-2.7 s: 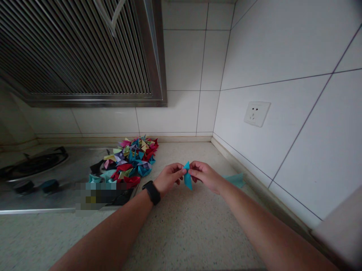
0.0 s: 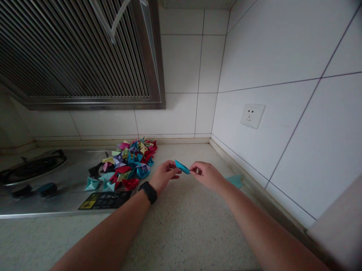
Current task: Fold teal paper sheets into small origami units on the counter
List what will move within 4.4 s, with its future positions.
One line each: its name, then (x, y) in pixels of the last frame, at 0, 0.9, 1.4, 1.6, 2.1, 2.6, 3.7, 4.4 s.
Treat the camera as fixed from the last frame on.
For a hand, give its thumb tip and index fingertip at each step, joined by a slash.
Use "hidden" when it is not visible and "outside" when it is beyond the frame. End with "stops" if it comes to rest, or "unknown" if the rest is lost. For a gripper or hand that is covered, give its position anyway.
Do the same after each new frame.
folded teal origami paper: (182, 167) (186, 173) (185, 170) (184, 173) stops
left hand: (180, 169)/(178, 167) (185, 176)/(183, 176) (184, 172)/(183, 176) (182, 175)/(180, 180) (180, 177)/(177, 180) (182, 175)/(179, 180) (182, 175)/(183, 181) (183, 178)/(179, 184)

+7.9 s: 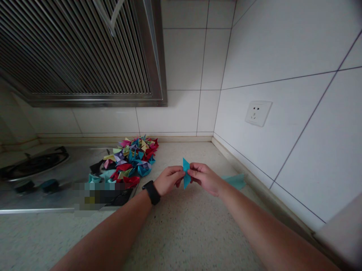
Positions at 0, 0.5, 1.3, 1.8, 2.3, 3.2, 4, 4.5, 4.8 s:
left hand: (186, 172)/(184, 181) (185, 169)/(184, 175) (188, 172)/(187, 177) (185, 166)/(184, 172) (187, 170)/(185, 172) (186, 168)/(185, 170) (188, 171)/(188, 176) (189, 170)/(189, 176) (191, 174)/(191, 182)
right hand: (188, 172)/(188, 174) (187, 171)/(188, 174) (189, 167)/(190, 172) (187, 170)/(190, 176) (188, 166)/(190, 172) (188, 166)/(189, 170) (189, 165)/(190, 173) (190, 163)/(188, 173) (189, 166)/(193, 176)

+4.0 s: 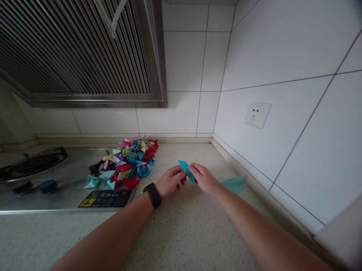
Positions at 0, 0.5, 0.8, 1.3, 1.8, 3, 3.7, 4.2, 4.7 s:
folded teal origami paper: (187, 171) (188, 171) (188, 174) (188, 176) (188, 176) (186, 181) (187, 185) (188, 182) (187, 174)
left hand: (188, 172)/(187, 177) (188, 171)/(189, 177) (190, 176)/(190, 183) (194, 182)/(191, 193) (192, 179)/(189, 191) (187, 174)/(186, 178) (185, 176)/(182, 180) (185, 174)/(182, 180) (187, 175)/(186, 179)
right hand: (189, 166)/(189, 175) (190, 164)/(187, 174) (189, 168)/(192, 177) (188, 170)/(192, 181) (189, 168)/(191, 179) (188, 174)/(191, 181) (188, 177)/(194, 184) (189, 176)/(195, 181) (189, 170)/(193, 175)

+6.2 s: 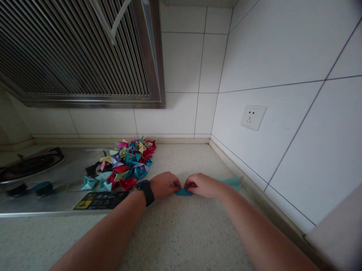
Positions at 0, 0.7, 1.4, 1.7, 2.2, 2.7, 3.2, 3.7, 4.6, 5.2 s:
folded teal origami paper: (183, 192) (183, 191) (183, 192) (185, 191) (185, 172) (185, 176) (186, 175) (186, 175) (186, 170) (186, 171)
left hand: (178, 190)/(180, 190) (175, 190)/(177, 189) (172, 191)/(175, 189) (172, 189)/(174, 187) (179, 178)/(179, 171) (183, 179)/(185, 176) (185, 175)/(183, 176) (186, 176)/(184, 178) (188, 176)/(187, 181) (189, 178)/(188, 183)
right hand: (191, 191)/(185, 191) (194, 191)/(188, 192) (197, 191)/(191, 191) (199, 191)/(193, 191) (199, 175)/(197, 174) (190, 181)/(190, 176) (186, 175)/(187, 176) (187, 171)/(187, 175) (186, 167)/(186, 175) (187, 168)/(187, 176)

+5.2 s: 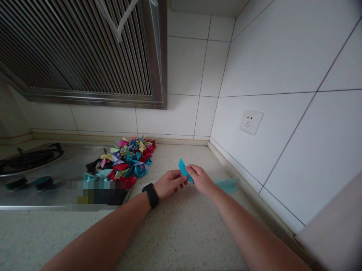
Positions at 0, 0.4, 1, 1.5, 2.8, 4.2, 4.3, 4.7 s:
folded teal origami paper: (186, 171) (184, 171) (184, 172) (185, 176) (181, 168) (183, 175) (184, 182) (183, 187)
left hand: (188, 177)/(187, 182) (188, 177)/(187, 182) (185, 173)/(185, 180) (183, 171)/(183, 178) (178, 166)/(179, 173) (183, 177)/(184, 178) (183, 181)/(184, 182) (181, 185)/(183, 185)
right hand: (187, 167)/(186, 176) (185, 167)/(185, 177) (185, 169)/(186, 177) (185, 170)/(184, 178) (187, 174)/(188, 177) (188, 177)/(187, 177) (188, 182)/(187, 182) (187, 187)/(186, 186)

